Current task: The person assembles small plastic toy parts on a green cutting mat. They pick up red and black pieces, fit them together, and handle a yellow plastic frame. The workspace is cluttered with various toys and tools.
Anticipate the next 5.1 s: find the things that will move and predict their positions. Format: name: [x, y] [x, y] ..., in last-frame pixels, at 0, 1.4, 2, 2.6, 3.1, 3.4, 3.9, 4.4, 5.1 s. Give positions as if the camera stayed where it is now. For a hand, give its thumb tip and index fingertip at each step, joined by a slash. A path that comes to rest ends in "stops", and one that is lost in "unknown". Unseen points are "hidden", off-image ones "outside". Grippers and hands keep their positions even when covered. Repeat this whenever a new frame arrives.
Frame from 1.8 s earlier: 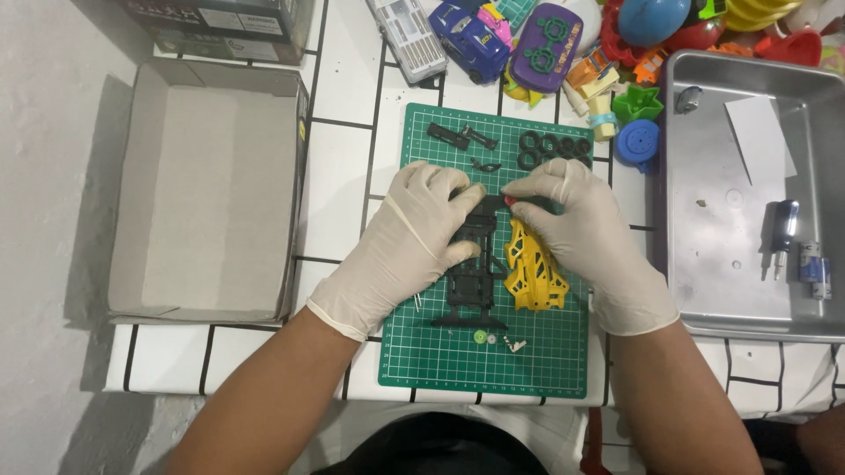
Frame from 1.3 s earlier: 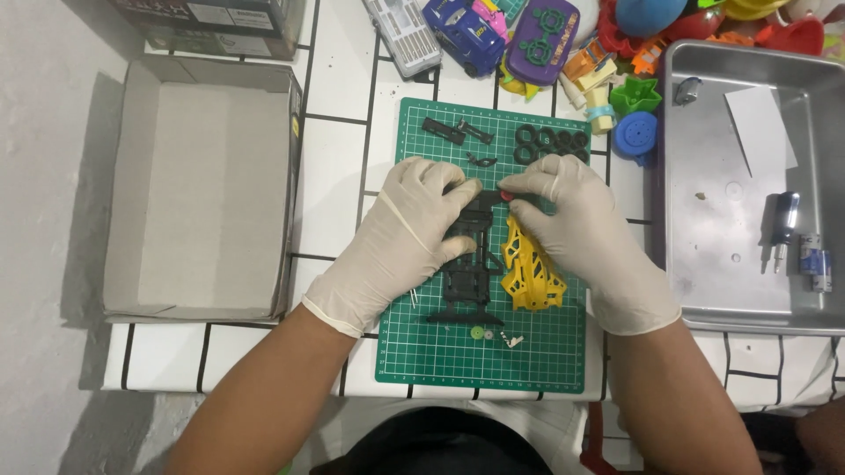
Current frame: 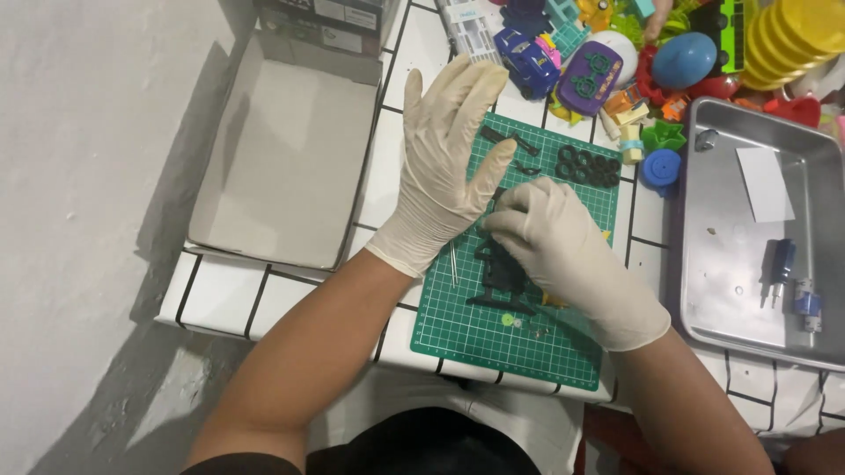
left hand: [511, 140]/[501, 75] [526, 221]/[529, 176] [513, 211]/[522, 191] [515, 210]/[521, 188] [516, 210]/[518, 193] [518, 209]/[520, 193] [519, 210]/[523, 190] stops
right hand: [489, 230]/[491, 227] [569, 191]/[569, 192] [555, 196]/[554, 191] [553, 194]/[553, 189] [551, 194]/[552, 191] [554, 195]/[550, 190] [553, 193]/[556, 190] [553, 194]/[557, 194] [555, 203]/[557, 190]

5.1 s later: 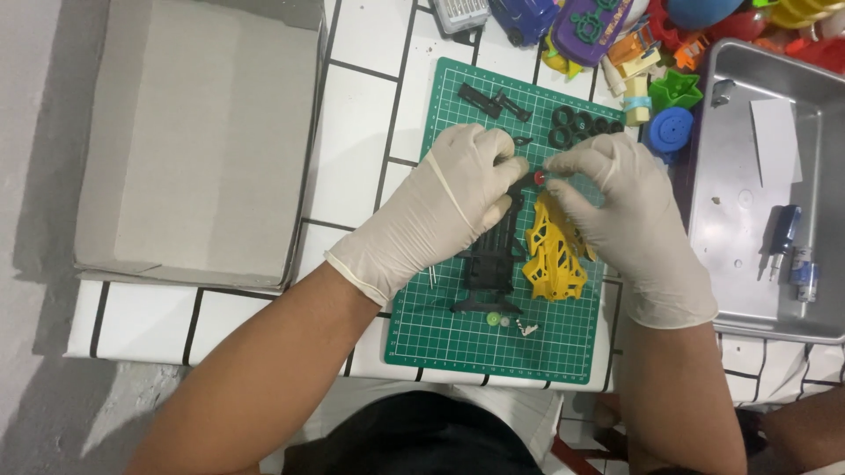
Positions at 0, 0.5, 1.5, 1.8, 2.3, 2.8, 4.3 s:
small silver motor: [722, 91] [722, 91] [723, 95] [752, 111] [592, 348] [568, 331] [565, 326]
left hand: [503, 190]/[516, 171] [512, 198]/[520, 174] [506, 194]/[528, 161] [507, 190]/[525, 157] [511, 172]/[524, 128] [499, 151]/[512, 122] [482, 138]/[497, 115]
right hand: [550, 185]/[553, 170] [549, 183]/[547, 177] [711, 109]/[715, 93] [731, 119]/[735, 108] [583, 359]/[579, 338] [560, 338]/[564, 310] [575, 315]/[584, 308]

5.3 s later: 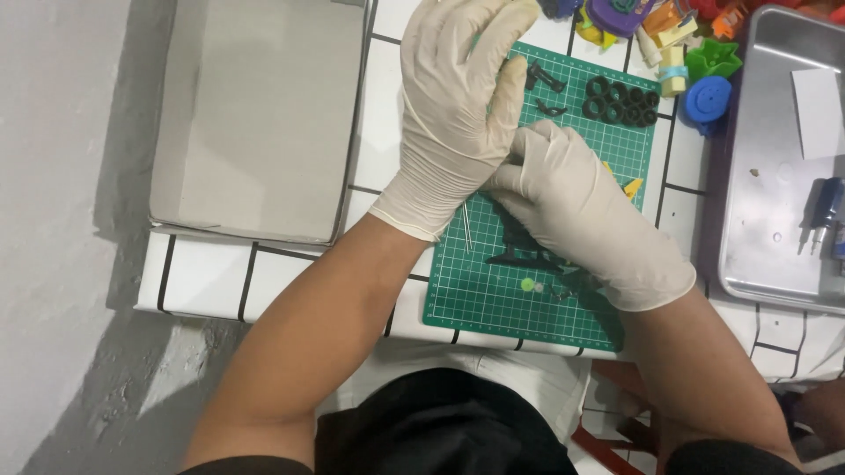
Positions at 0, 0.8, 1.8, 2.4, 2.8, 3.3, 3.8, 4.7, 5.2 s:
red roller: hidden hidden [521, 120] [507, 130] stops
left hand: [516, 52]/[528, 6] [509, 50]/[525, 1] [503, 118]/[510, 61] [539, 185]/[507, 56] [537, 186]/[504, 55] [537, 186]/[507, 56] [501, 69]/outside [503, 63]/outside [530, 191]/[495, 55]
right hand: [483, 178]/[486, 178] [482, 156]/[488, 136] [529, 125]/[526, 117] [518, 131]/[508, 122] [517, 137]/[503, 120] [533, 146]/[520, 134] [514, 171]/[506, 161] [489, 182]/[488, 182] [521, 119]/[515, 117]

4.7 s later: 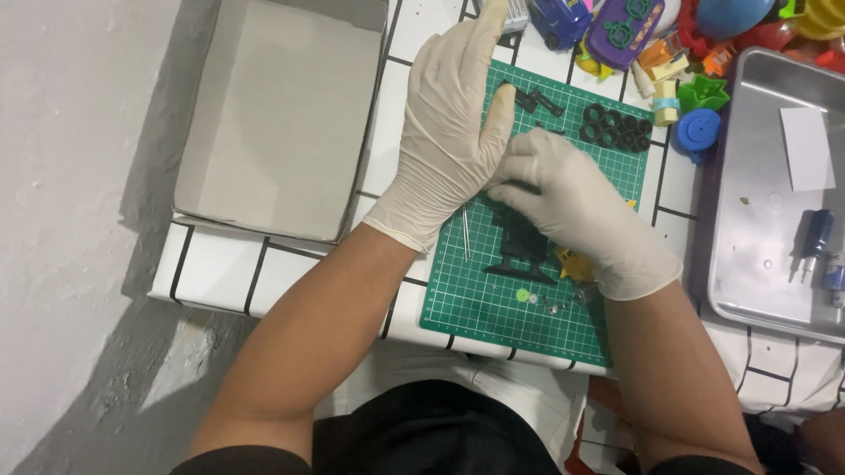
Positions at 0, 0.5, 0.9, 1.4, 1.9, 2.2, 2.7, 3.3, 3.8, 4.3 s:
left hand: [506, 84]/[496, 3] [529, 205]/[500, 78] [525, 207]/[498, 85] [525, 208]/[499, 85] [524, 207]/[501, 86] [524, 208]/[501, 87] [524, 207]/[498, 89] stops
right hand: [490, 194]/[489, 194] [522, 137]/[517, 135] [513, 141]/[510, 134] [510, 133]/[510, 131] [515, 141]/[510, 135] [515, 142]/[517, 137] [529, 144]/[520, 121] [521, 141]/[517, 136] [517, 144]/[523, 144] [516, 137]/[532, 146]

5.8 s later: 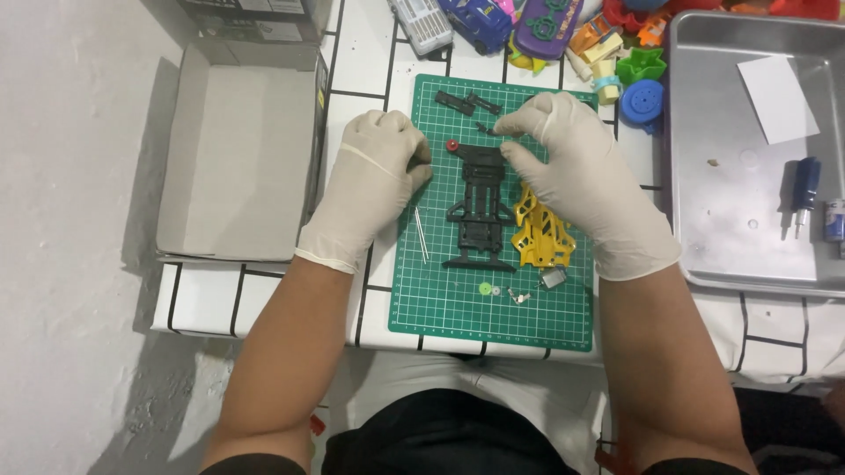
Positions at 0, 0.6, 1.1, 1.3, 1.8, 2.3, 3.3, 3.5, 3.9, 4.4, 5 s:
red roller: hidden [419, 157] [452, 158] [469, 159] [489, 183] [513, 270] stops
left hand: [431, 171]/[422, 166] [413, 148]/[420, 149] [436, 148]/[438, 139] [475, 164]/[474, 123] [481, 209]/[492, 127] [480, 263]/[495, 173] [479, 262]/[487, 186] [481, 263]/[487, 186] [486, 189]/[480, 130] [394, 105]/[391, 69] [413, 114]/[414, 80]
right hand: [508, 147]/[500, 131] [511, 154]/[504, 139] [506, 159]/[494, 143] [473, 179]/[467, 147] [493, 192]/[484, 172] [518, 277]/[513, 268] [510, 287]/[526, 274] [522, 295]/[543, 285] [518, 260]/[519, 242] [417, 210]/[422, 204] [436, 207]/[439, 207]

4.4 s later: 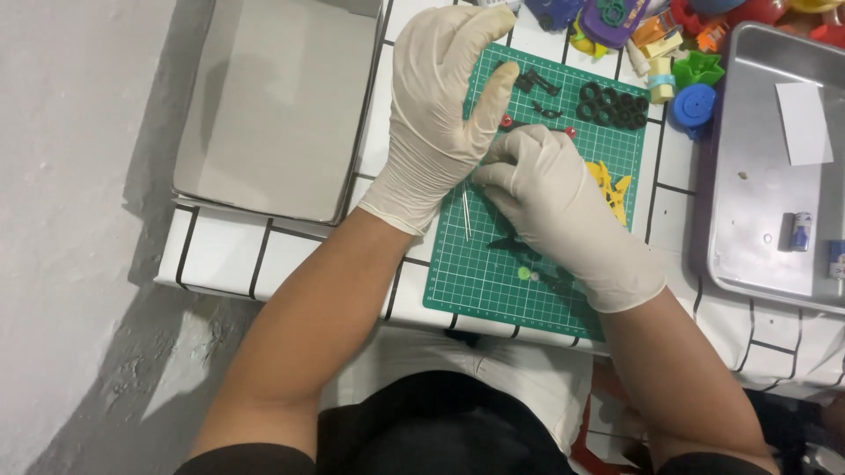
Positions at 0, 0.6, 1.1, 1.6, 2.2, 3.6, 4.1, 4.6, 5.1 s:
left hand: [509, 61]/[507, 20] [522, 76]/[521, 39] [555, 221]/[578, 113] [547, 241]/[565, 145] stops
right hand: [472, 183]/[476, 178] [491, 183]/[493, 183] [579, 240]/[576, 232] [570, 252]/[569, 245] [566, 249]/[566, 246] [563, 244]/[571, 248] [562, 249]/[567, 243] stops

